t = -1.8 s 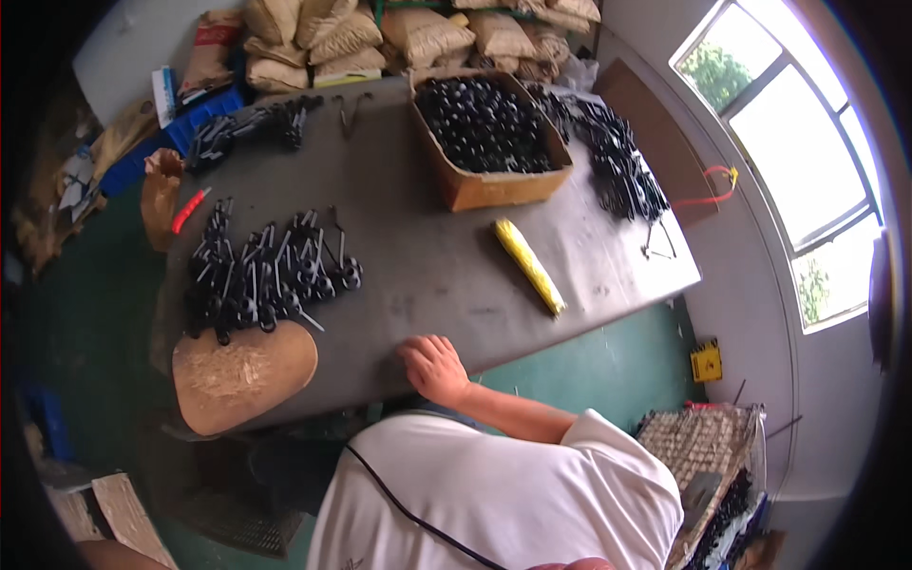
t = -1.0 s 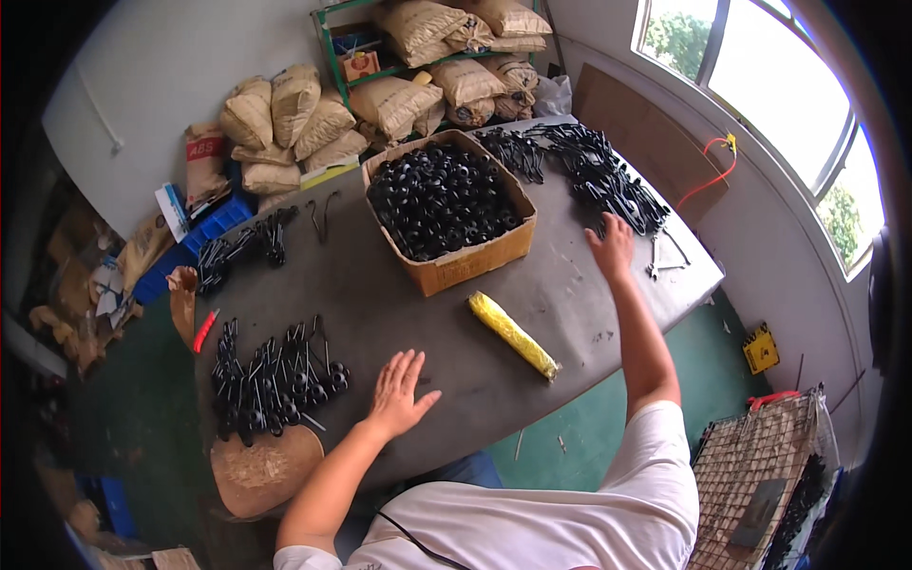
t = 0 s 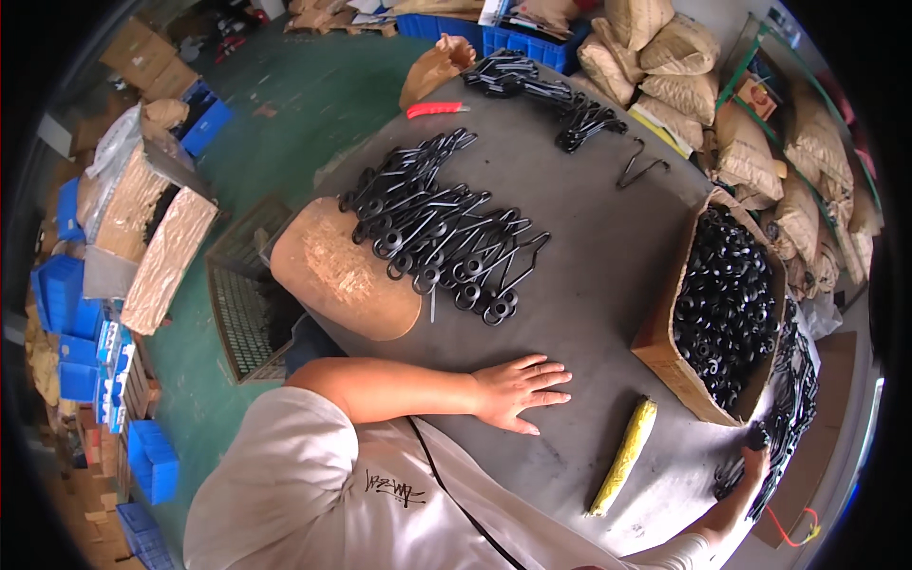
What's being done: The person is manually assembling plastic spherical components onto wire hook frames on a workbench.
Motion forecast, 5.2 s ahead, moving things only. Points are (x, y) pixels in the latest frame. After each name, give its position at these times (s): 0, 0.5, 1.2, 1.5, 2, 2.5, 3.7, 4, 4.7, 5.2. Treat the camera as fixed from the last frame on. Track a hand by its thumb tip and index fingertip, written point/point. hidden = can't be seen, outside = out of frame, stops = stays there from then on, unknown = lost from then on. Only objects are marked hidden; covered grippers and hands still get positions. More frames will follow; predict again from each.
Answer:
bunch of black wire hooks: (738, 465) (675, 467) (648, 457) (652, 458) (649, 468) stops
black wire hook frame: hidden hidden hidden hidden (649, 485) (518, 402) stops
handful of black plastic balls: hidden hidden hidden hidden hidden hidden (742, 286) (746, 305) (598, 382) (572, 381)
left hand: (534, 431)/(569, 395) (541, 422)/(572, 388) (454, 402)/(476, 383) (453, 404)/(473, 388) (471, 406)/(491, 386) (492, 431)/(527, 405) (514, 407)/(526, 399) (517, 410)/(527, 401) (494, 406)/(505, 394) (491, 407)/(507, 392)
right hand: (744, 448)/(763, 444) (682, 442)/(701, 446) (657, 449)/(687, 451) (651, 466)/(675, 469) (632, 459)/(659, 468) (591, 377)/(623, 363) (728, 304)/(732, 279) (733, 317)/(744, 294) (597, 389)/(611, 365) (566, 398)/(578, 365)

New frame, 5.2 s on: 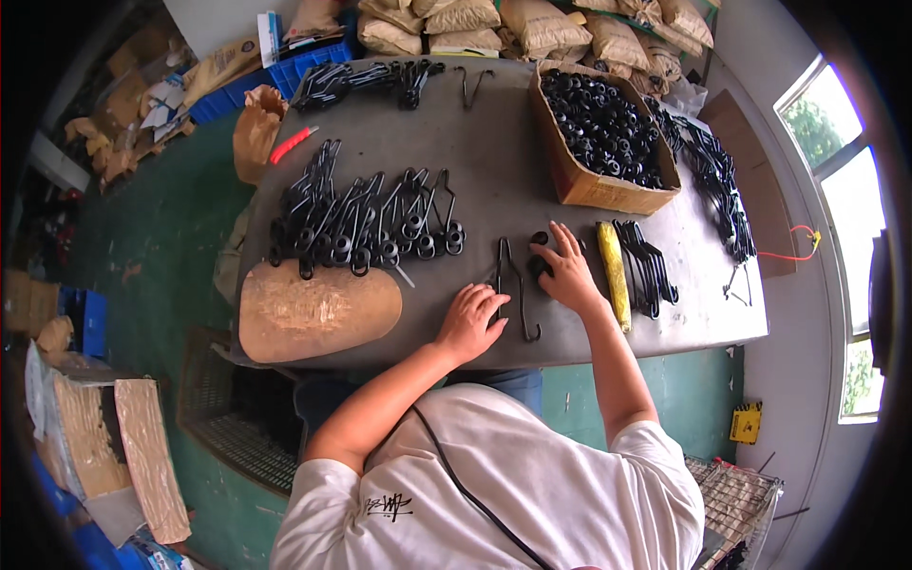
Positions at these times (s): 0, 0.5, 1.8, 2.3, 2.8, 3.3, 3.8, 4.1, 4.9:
black wire hook frame: (514, 289) (514, 289) (477, 297) (475, 301) (480, 306) (484, 304) (484, 305) (478, 301) (446, 289)
handful of black plastic balls: (542, 256) (543, 256) (566, 263) stops
black plastic ball: hidden hidden (439, 314) (443, 323) (455, 334) (455, 329) (449, 321) (439, 317) hidden
left hand: (504, 321)/(506, 299) (503, 317)/(504, 291) (423, 317)/(432, 305) (429, 327)/(439, 312) (447, 332)/(460, 317) (443, 324)/(454, 317) (459, 313)/(457, 311) (456, 310)/(446, 310) (471, 295)/(435, 269)
right hand: (547, 275)/(536, 245) (542, 266)/(545, 243) (490, 303)/(489, 288) (484, 308)/(484, 292) (486, 321)/(490, 304) (488, 320)/(492, 304) (482, 322)/(490, 310) (524, 272)/(534, 272) (507, 315)/(500, 302)

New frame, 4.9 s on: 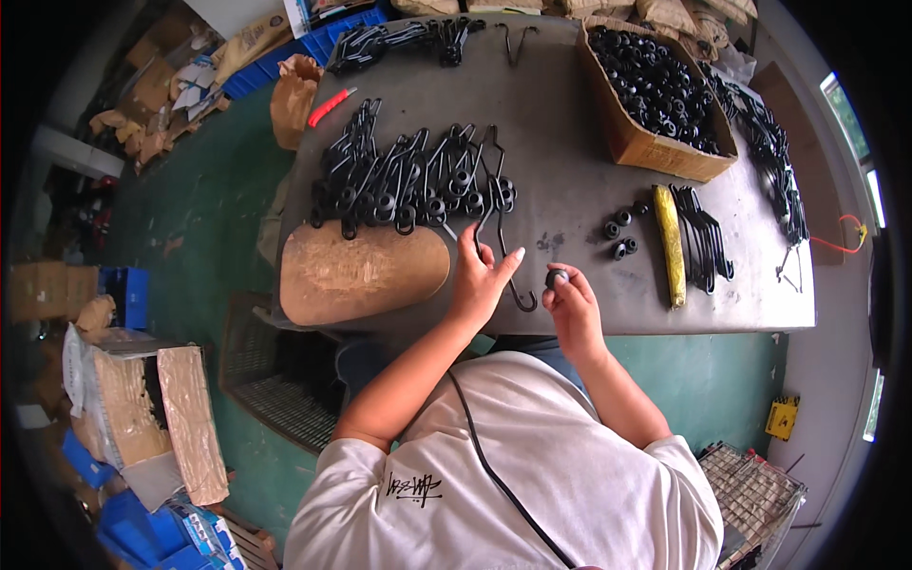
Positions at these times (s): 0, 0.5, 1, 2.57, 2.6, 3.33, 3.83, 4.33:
black wire hook frame: (496, 249) (473, 245) (471, 256) (532, 187) (537, 185) stops
black wire hook frame: hidden hidden hidden hidden hidden (713, 243) (644, 285) (630, 288)
black plastic ball: (556, 279) (512, 285) (506, 287) (554, 217) (557, 217) (566, 214) stops
black plastic ball: hidden hidden hidden hidden hidden hidden (624, 246) (563, 270)
left hand: (522, 256)/(485, 228) (500, 257)/(466, 231) (488, 258)/(463, 242) (558, 187)/(537, 152) (555, 191)/(538, 157) (558, 276)/(561, 240) (619, 267)/(625, 241) (559, 257)/(566, 257)
right hand: (559, 279)/(552, 264) (505, 296)/(509, 274) (500, 297)/(504, 278) (647, 253)/(664, 237) (658, 247)/(677, 233) (705, 240)/(723, 231) (640, 276)/(668, 258) (636, 313)/(642, 308)

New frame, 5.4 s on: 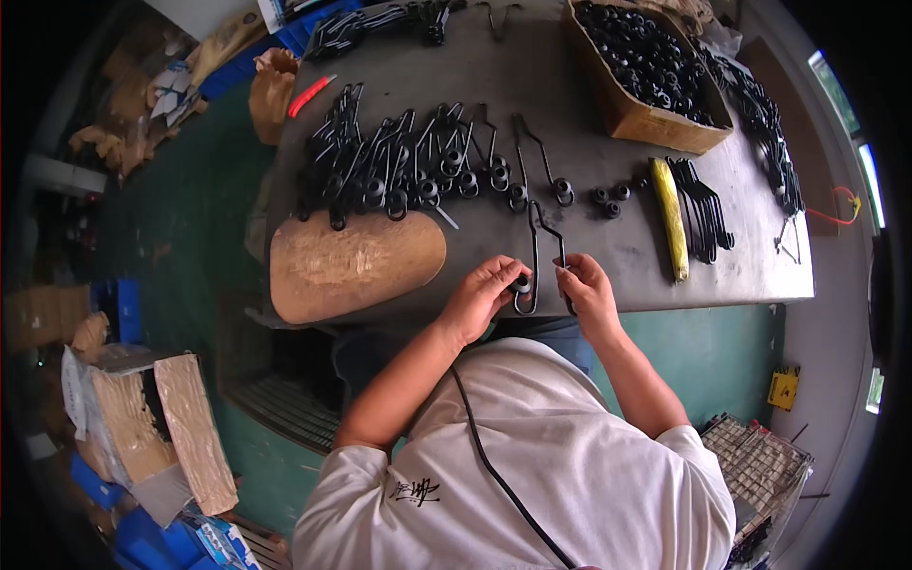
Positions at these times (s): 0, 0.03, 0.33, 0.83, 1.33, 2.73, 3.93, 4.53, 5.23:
black wire hook frame: (546, 258) (547, 258) (548, 259) (543, 252) (515, 262) (464, 237) (472, 238) (535, 173) (539, 166)
black plastic ball: hidden hidden hidden hidden (600, 195) (513, 268) (503, 286) (552, 179) (567, 188)
left hand: (513, 265)/(523, 273) (514, 268)/(525, 276) (514, 278)/(526, 275) (506, 267)/(509, 275) (487, 264)/(476, 272) (492, 242)/(451, 221) (493, 249)/(458, 231) (521, 240)/(493, 195) (533, 261)/(532, 225)
right hand: (558, 268)/(555, 263) (558, 268)/(555, 263) (554, 273)/(553, 268) (543, 278)/(545, 269) (598, 194)/(606, 176) (505, 282)/(511, 262) (496, 302)/(502, 270) (535, 181)/(549, 165) (700, 219)/(717, 203)

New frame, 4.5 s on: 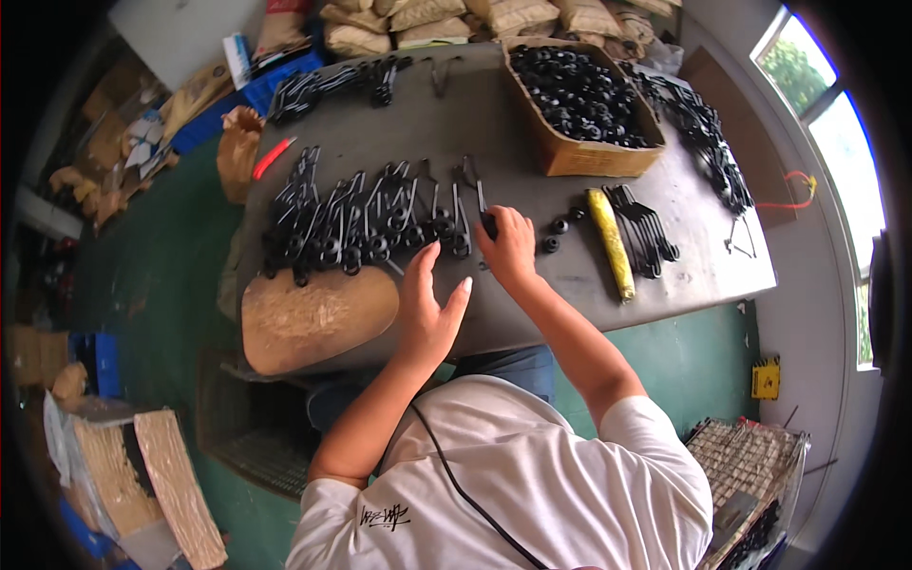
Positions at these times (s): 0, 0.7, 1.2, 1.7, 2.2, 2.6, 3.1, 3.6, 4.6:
black wire hook frame: hidden (654, 235) (589, 285) (568, 309) (512, 290) (510, 296) (496, 299) (472, 299) (433, 299)
black plastic ball: hidden (551, 245) (538, 264) (525, 282) (465, 302) (470, 314) (470, 327) (437, 330) hidden
left hand: (464, 284)/(435, 245) (480, 302)/(474, 269) (564, 258)/(572, 245) (528, 275)/(528, 265) (449, 298)/(460, 294) (459, 305)/(472, 300) (467, 327)/(471, 308) (454, 317)/(444, 323) (457, 305)/(422, 286)
right hand: (478, 227)/(489, 211) (645, 239)/(661, 220) (587, 287)/(591, 280) (578, 308)/(580, 283) (522, 284)/(524, 259) (521, 289)/(522, 264) (507, 296)/(508, 269) (544, 250)/(545, 230) (539, 277)/(533, 264)

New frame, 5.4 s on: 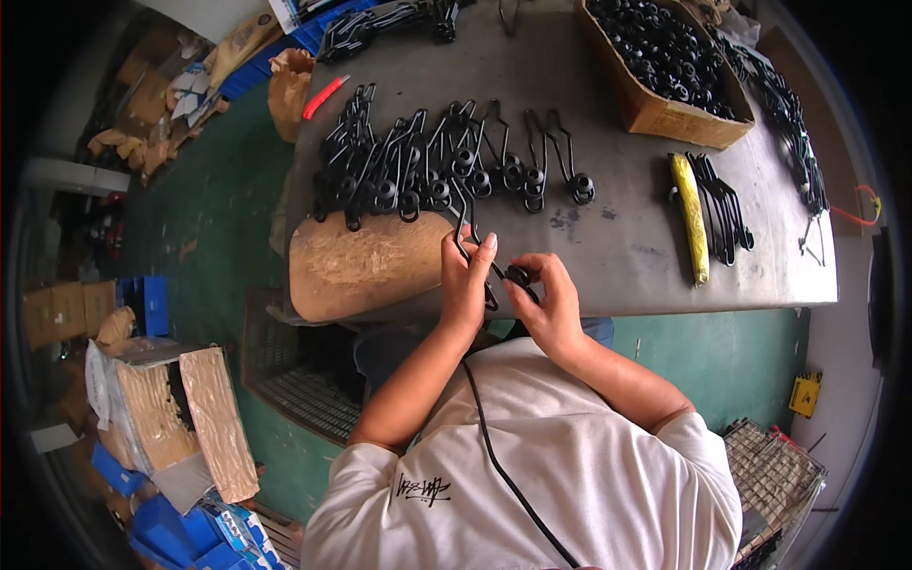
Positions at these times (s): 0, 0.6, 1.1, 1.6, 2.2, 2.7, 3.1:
black wire hook frame: (476, 242) (479, 241) (519, 205) (529, 164) stops
black wire hook frame: hidden hidden hidden hidden (725, 215) (688, 242) (620, 238)
black plastic ball: (519, 275) (523, 282) (550, 247) (557, 191) stops
left hand: (489, 238)/(474, 229) (497, 239)/(475, 234) (523, 233)/(492, 200) (493, 272)/(473, 234) (527, 279)/(520, 240) (546, 289)/(541, 246) (555, 304)/(555, 260)
right hand: (510, 286)/(519, 262) (517, 291)/(524, 265) (537, 248)/(549, 233) (656, 181)/(672, 163) (717, 213)/(737, 202) (674, 221)/(704, 204) (666, 200)/(664, 183)

